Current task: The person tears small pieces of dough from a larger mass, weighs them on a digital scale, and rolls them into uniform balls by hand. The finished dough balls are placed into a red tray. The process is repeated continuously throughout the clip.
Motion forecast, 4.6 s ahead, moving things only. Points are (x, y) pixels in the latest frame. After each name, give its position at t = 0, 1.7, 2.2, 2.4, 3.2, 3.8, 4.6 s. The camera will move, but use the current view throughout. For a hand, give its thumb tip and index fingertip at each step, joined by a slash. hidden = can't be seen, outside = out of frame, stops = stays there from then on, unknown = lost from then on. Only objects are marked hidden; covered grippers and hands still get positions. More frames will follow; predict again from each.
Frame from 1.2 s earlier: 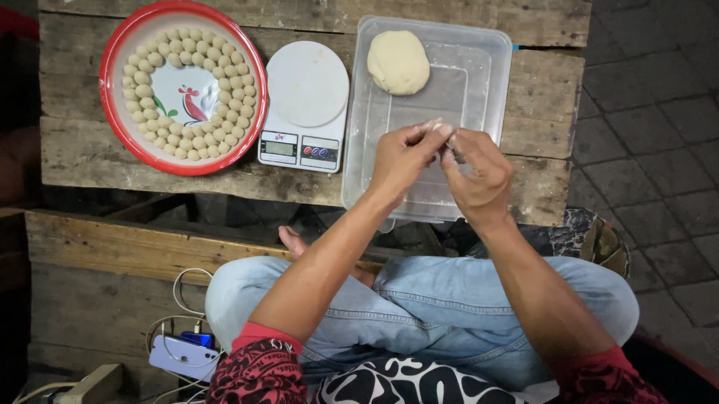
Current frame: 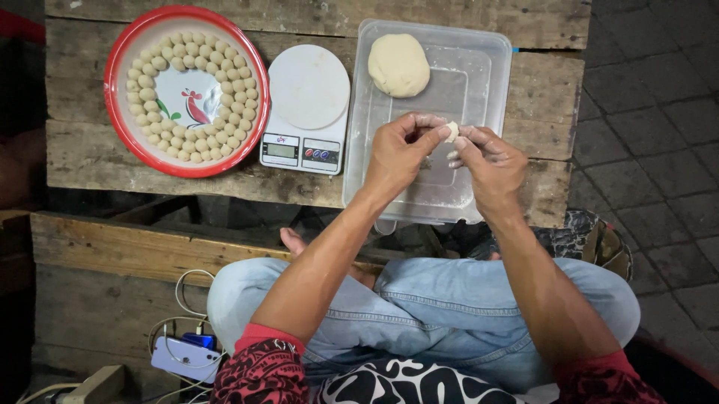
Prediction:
left hand: (448, 131)/(444, 119) (471, 192)/(484, 191) (473, 206)/(474, 186) (446, 157)/(442, 124) (467, 177)/(474, 169) (419, 131)/(454, 119) (429, 213)/(408, 159)
right hand: (456, 140)/(460, 130) (476, 191)/(489, 124) (470, 185)/(479, 123) (414, 218)/(423, 150) (449, 189)/(458, 124) (409, 219)/(411, 151) (425, 198)/(431, 142)

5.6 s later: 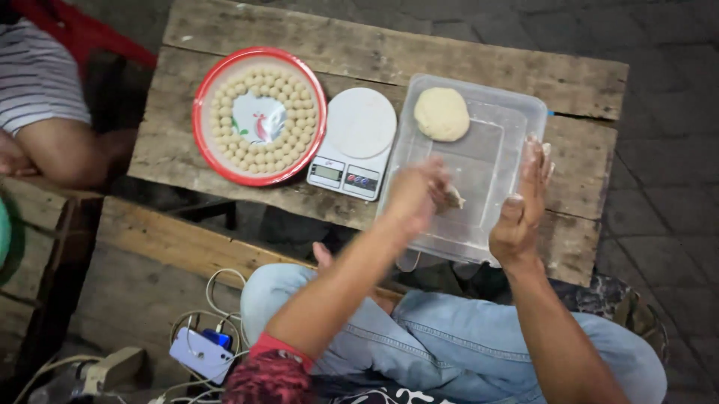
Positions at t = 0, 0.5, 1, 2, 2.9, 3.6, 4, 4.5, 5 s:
small dough ball: hidden hidden hidden hidden (476, 203) (485, 170) (455, 166) (372, 125) (369, 123)
left hand: (440, 170)/(443, 161) (224, 96)/(237, 92) (242, 115)/(241, 108) (390, 157)/(405, 141) (447, 200)/(454, 186) (460, 219)/(442, 165) (462, 177)/(456, 157) (367, 125)/(364, 118) (366, 128)/(359, 120)
right hand: (514, 203)/(528, 149) (506, 192)/(496, 155) (502, 187)/(488, 157) (450, 213)/(466, 188) (474, 205)/(479, 194) (523, 170)/(499, 161) (539, 175)/(489, 151) (507, 172)/(491, 161) (479, 179)/(479, 170)

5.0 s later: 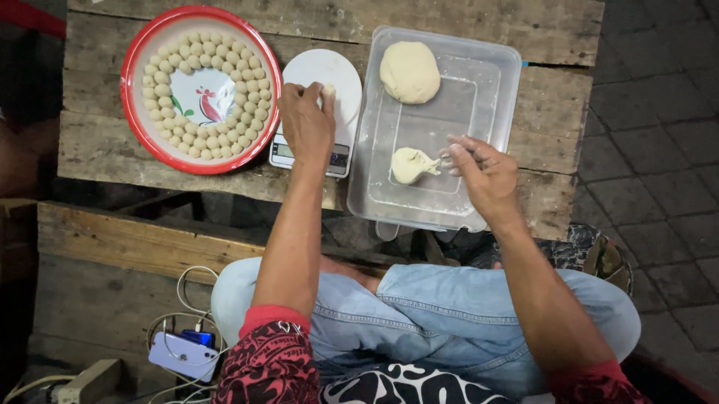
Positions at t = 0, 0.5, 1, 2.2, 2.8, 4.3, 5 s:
small dough ball: (328, 92) (447, 139) (451, 142) (448, 132) (452, 138) hidden hidden
left hand: (325, 98)/(316, 90) (449, 143)/(449, 126) (447, 142)/(441, 122) (452, 137)/(443, 128) (459, 141)/(452, 133) (430, 166)/(451, 143) (458, 198)/(462, 192)
right hand: (452, 146)/(451, 136) (453, 148)/(459, 133) (458, 146)/(459, 141) (455, 148)/(458, 135) (458, 148)/(464, 135) (441, 198)/(449, 133) (467, 197)/(473, 134)

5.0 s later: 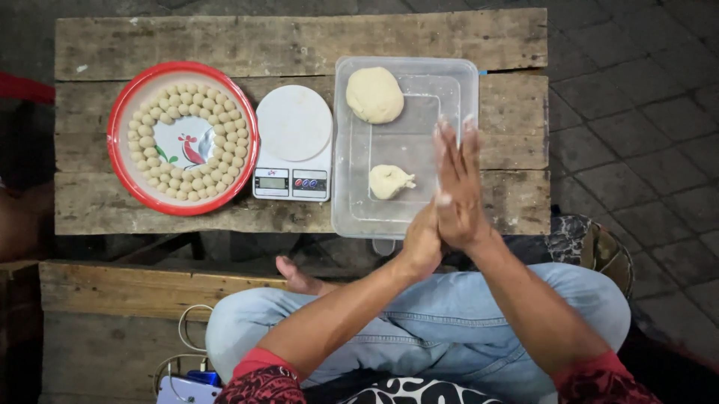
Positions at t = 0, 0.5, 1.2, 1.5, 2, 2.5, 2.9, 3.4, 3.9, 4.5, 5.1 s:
left hand: (439, 208)/(443, 201) (443, 203)/(455, 206) (388, 158)/(435, 145) (431, 195)/(448, 205) (403, 191)/(446, 166) (403, 182)/(431, 166) (397, 167)/(412, 163) (406, 192)/(414, 183) (385, 180)/(391, 175) (365, 156)/(360, 140) (159, 139)/(156, 127)
right hand: (438, 207)/(434, 147) (438, 194)/(437, 134) (384, 239)/(381, 174) (414, 243)/(420, 178) (363, 284)/(375, 216) (363, 255)/(358, 189) (387, 202)/(386, 146) (366, 215)/(363, 159) (388, 191)/(382, 136) (366, 144)/(366, 108) (436, 202)/(435, 192)

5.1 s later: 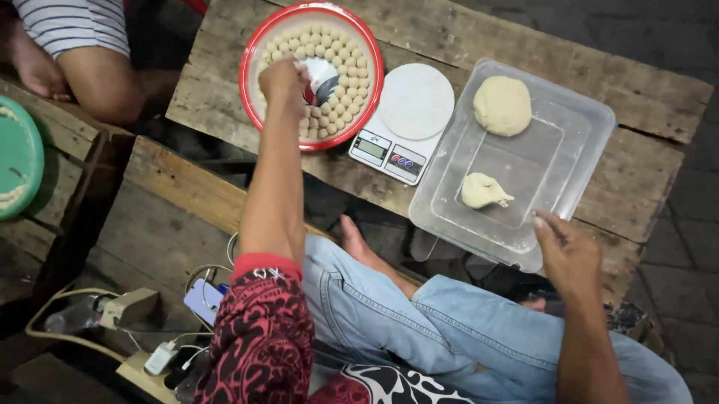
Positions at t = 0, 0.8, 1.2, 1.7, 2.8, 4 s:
small dough piece: hidden hidden hidden (505, 196) (543, 182) (516, 169)
left hand: (296, 66)/(296, 56) (291, 71)/(287, 59) (303, 59)/(308, 67) (483, 207)/(495, 169) (508, 205)/(503, 149) (505, 175)/(511, 164)
right hand: (539, 222)/(538, 213) (525, 210)/(526, 200) (533, 203)/(537, 201) (494, 205)/(511, 188) (547, 183)/(547, 174) (589, 192)/(569, 155)

